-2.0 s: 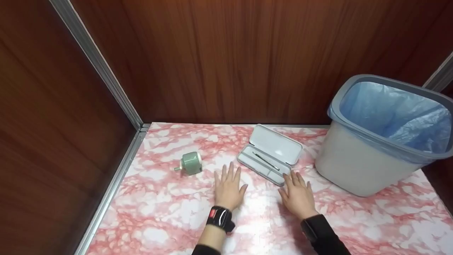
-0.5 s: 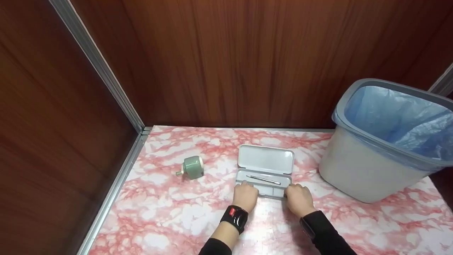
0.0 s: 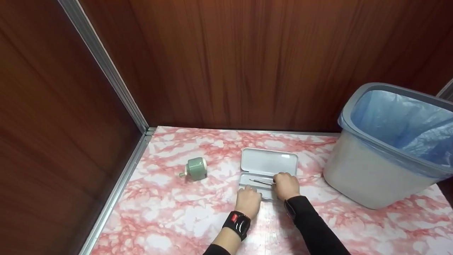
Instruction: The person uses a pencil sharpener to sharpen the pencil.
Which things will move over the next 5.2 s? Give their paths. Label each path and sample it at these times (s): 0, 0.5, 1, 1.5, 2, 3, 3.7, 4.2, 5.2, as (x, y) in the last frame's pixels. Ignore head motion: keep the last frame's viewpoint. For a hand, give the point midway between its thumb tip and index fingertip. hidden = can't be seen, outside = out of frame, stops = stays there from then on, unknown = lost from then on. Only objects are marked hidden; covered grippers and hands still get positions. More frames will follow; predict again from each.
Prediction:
pencil: (265, 182) (265, 181) (279, 180) (293, 191) (297, 205) (292, 218) (289, 216) (290, 217) (286, 204)
green crank pencil sharpener: (197, 169) (197, 169) (197, 169) (200, 171) (230, 200) (263, 213) stops
right hand: (279, 183) (277, 181) (292, 184) (307, 197) (306, 207) (298, 220) (294, 217) (294, 217) (291, 204)

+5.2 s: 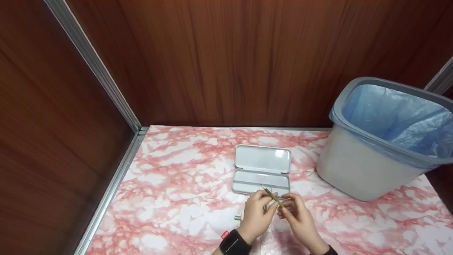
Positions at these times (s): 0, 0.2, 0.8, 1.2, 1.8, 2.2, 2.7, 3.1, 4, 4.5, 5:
pencil: (275, 198) (269, 196) (233, 191) (232, 193) (236, 194) (237, 195) (239, 199) (247, 209) (260, 213) (260, 214) (249, 213)
green crank pencil sharpener: (259, 208) (259, 208) (256, 211) (258, 212) (268, 213) (269, 214) (272, 214) (275, 215) (276, 215) (275, 216) (282, 216)
left hand: (280, 196) (276, 194) (240, 190) (238, 193) (242, 197) (241, 197) (242, 199) (248, 207) (264, 211) (266, 210) (288, 211)
right hand: (285, 199) (278, 198) (260, 203) (262, 204) (272, 213) (275, 211) (275, 213) (280, 215) (280, 216) (280, 214) (302, 226)

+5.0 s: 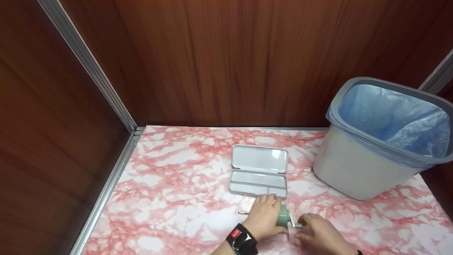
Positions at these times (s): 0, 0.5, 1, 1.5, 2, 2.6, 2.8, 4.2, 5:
right hand: (300, 226) (300, 220) (299, 209) (295, 204) (297, 220) (302, 233) (301, 227) (297, 211) (304, 235)

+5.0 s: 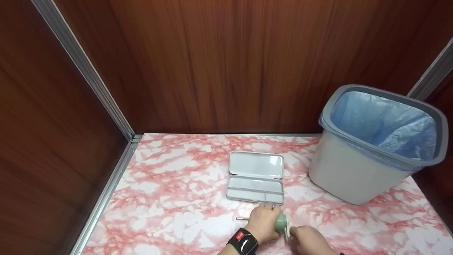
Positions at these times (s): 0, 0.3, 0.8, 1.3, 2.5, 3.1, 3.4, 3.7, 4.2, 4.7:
right hand: (300, 240) (300, 238) (297, 217) (292, 208) (299, 237) (299, 224) (296, 212) (294, 209) (293, 214) (294, 226)

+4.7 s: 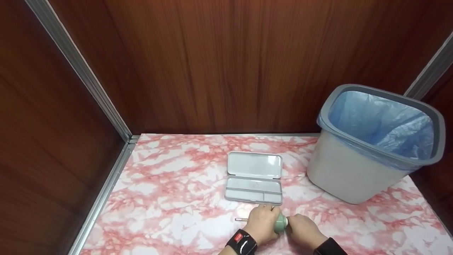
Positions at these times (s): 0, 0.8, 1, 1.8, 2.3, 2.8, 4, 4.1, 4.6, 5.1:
right hand: (293, 226) (299, 240) (299, 238) (294, 210) (293, 216) (294, 229) (297, 227) (297, 223) (291, 213) (295, 233)

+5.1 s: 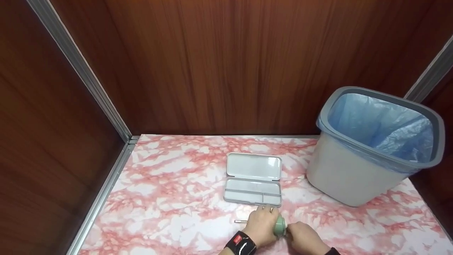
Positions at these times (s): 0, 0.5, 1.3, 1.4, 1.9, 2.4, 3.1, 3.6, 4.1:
right hand: (294, 235) (298, 242) (294, 225) (294, 223) (290, 212) unknown

